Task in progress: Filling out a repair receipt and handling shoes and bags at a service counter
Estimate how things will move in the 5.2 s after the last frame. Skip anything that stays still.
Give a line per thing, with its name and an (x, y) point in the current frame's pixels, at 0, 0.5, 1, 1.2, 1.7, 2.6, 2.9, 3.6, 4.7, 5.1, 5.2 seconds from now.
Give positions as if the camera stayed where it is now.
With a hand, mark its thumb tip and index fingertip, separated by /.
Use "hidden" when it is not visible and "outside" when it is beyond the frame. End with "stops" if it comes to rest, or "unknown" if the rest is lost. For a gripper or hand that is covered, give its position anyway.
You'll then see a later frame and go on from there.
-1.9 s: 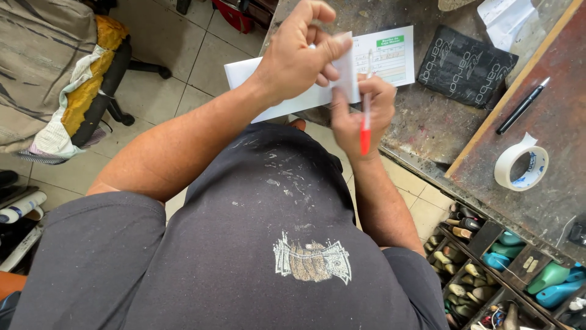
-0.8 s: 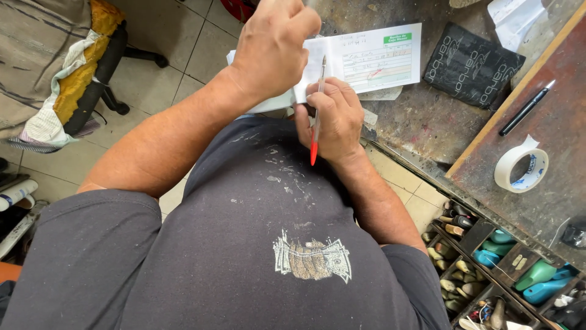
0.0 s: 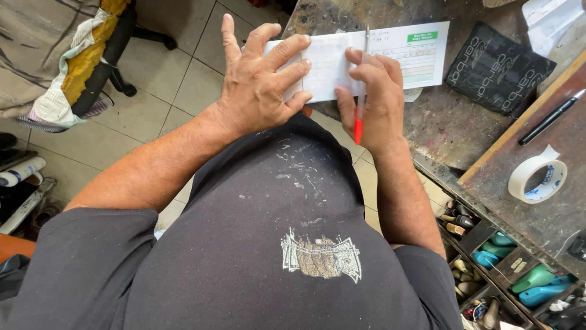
green and white receipt book: (341, 66) (363, 63) (389, 52) (394, 56) (388, 52) (385, 61) (381, 63) (342, 49) (338, 48) (344, 57) (361, 57)
clear pen with red cap: (362, 90) (444, 90) (525, 92) (528, 88) (521, 69) (540, 70) (549, 89) (462, 58) (380, 111) (410, 117) (440, 123)
black carbon paper sheet: (499, 70) (499, 70) (495, 68) (490, 66) (480, 63) (486, 62) (507, 57) (407, 78) (419, 60) (449, 46) (449, 46)
left hand: (310, 91)/(305, 68) (335, 80)/(328, 81) (377, 93)/(377, 64) (373, 74)/(401, 45) (382, 91)/(389, 62) (378, 66)/(364, 71) (374, 66)/(359, 73) (361, 75)/(337, 84) (358, 76)/(330, 85) (371, 102)/(357, 81) (370, 112)/(363, 80)
right hand: (339, 86)/(352, 76) (421, 82)/(444, 76) (497, 82)/(541, 77) (502, 80)/(540, 73) (491, 74)/(524, 54) (507, 75)/(536, 57) (532, 81)/(541, 70) (439, 48)/(469, 24) (354, 109)/(375, 95) (383, 108)/(404, 98) (419, 105)/(437, 104)

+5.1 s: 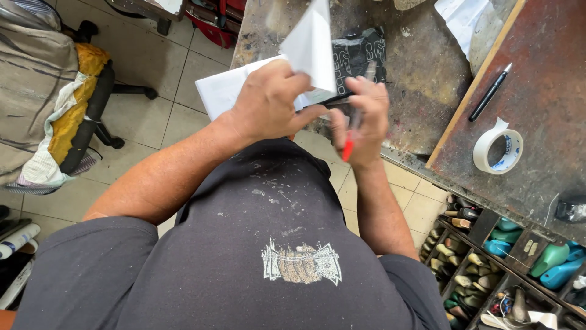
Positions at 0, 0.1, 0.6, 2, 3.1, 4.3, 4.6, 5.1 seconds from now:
green and white receipt book: (288, 73) (304, 71) (296, 71) (290, 69) (291, 78) (290, 70) stops
clear pen with red cap: (358, 114) (383, 114) (408, 117) (394, 73) (424, 84) (395, 82) stops
left hand: (322, 107)/(305, 92) (324, 117)/(311, 90) (323, 132)/(331, 92) (320, 130)/(324, 81) (339, 129)/(347, 78) (322, 133)/(330, 75) (322, 131)/(328, 76) (323, 128)/(329, 74)
right hand: (333, 110)/(349, 99) (362, 102)/(377, 98) (403, 108)/(401, 94) (362, 65)/(360, 67) (395, 67)/(402, 68) (368, 65)/(365, 68) (368, 65)/(366, 69) (373, 65)/(371, 68)

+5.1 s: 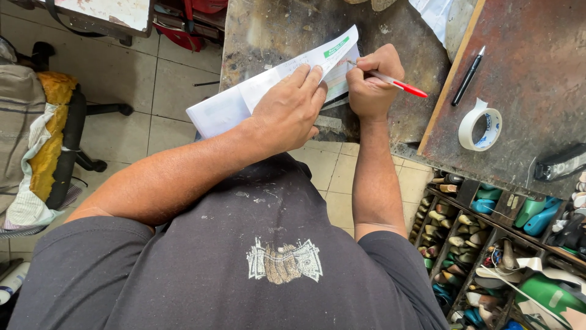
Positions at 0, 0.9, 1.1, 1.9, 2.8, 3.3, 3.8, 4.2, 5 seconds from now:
green and white receipt book: (279, 81) (285, 88) (300, 89) (292, 79) (292, 83) (294, 84) (290, 85) (279, 85) (276, 84)
clear pen with red cap: (387, 80) (282, 152) (299, 170) (345, 144) (330, 136) (331, 136) (364, 139) (336, 68) (333, 77)
left hand: (320, 132)/(320, 80) (259, 171)/(266, 156) (291, 101)/(295, 94) (304, 110)/(291, 106) (299, 129)/(292, 119) (298, 127)/(292, 117) (299, 136)/(296, 100) (291, 145)/(298, 101) (282, 128)/(298, 103)
right hand: (361, 66)/(360, 71) (266, 146)/(265, 127) (282, 142)/(281, 136) (330, 129)/(335, 120) (310, 119)/(320, 101) (310, 120)/(322, 104) (352, 119)/(347, 112) (301, 66)/(298, 71) (299, 68)/(296, 73)

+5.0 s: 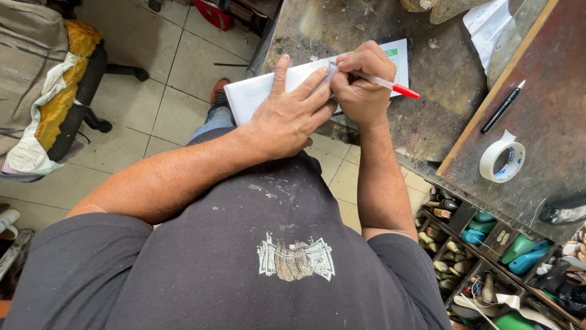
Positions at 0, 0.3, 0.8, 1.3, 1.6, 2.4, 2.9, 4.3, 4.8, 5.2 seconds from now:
clear pen with red cap: (377, 82) (378, 82) (379, 81) (379, 80) (381, 82) (395, 75) (393, 79) (397, 78) (414, 76) (375, 88)
left hand: (312, 123)/(334, 101) (308, 134)/(333, 103) (309, 128)/(333, 101) (311, 122)/(333, 102) stops
right hand: (344, 67)/(341, 71) (345, 67)/(344, 70) (349, 69)/(346, 71) (351, 70)/(349, 70) (352, 70)/(350, 70) (357, 66)/(359, 71) (360, 62)/(360, 66) (368, 65)/(367, 68) (373, 58)/(378, 65) (347, 73)/(346, 78)

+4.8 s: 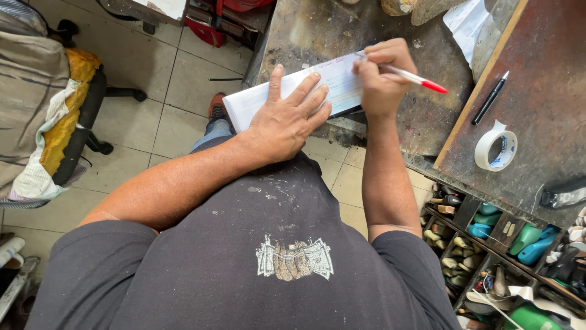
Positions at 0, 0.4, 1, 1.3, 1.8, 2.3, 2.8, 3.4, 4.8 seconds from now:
clear pen with red cap: (403, 73) (367, 88) (366, 89) (369, 87) (371, 90) (371, 90) (371, 90) (381, 86) (382, 87)
right hand: (363, 59)/(368, 65) (339, 75)/(339, 80) (342, 79)/(338, 79) (343, 79)/(341, 79) (344, 78)/(343, 80) (345, 80)/(345, 80) (346, 79)/(345, 80) (353, 74)/(353, 77) (357, 76)/(355, 77)

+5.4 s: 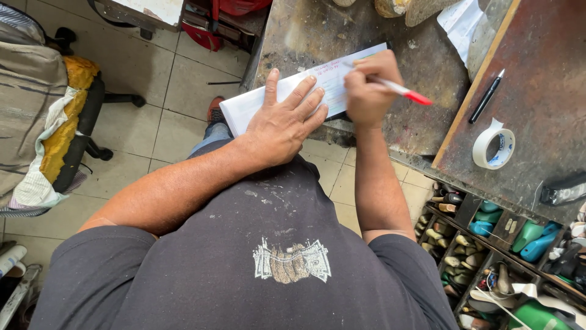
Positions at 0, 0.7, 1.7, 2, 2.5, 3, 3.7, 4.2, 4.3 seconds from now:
green and white receipt book: (309, 88) (316, 94) (317, 100) (321, 102) (365, 97) (353, 86) (350, 89) (341, 87) (343, 88)
clear pen with red cap: (392, 86) (413, 134) (408, 147) (406, 148) (409, 140) (406, 137) (406, 138) (396, 133) (384, 121)
left hand: (301, 129)/(324, 108) (302, 147)/(320, 110) (255, 122)/(242, 98) (259, 115)/(250, 91) (334, 91)/(338, 66) (353, 67)/(366, 61) (337, 76)/(357, 50) (332, 79)/(341, 45) (334, 80)/(342, 48)
right hand: (356, 71)/(362, 74) (402, 112)/(403, 110) (389, 130)/(396, 128) (392, 130)/(395, 127) (401, 125)/(399, 115) (395, 121)/(396, 112) (388, 120)/(396, 114) (383, 114)/(386, 110) (385, 108)/(380, 101)

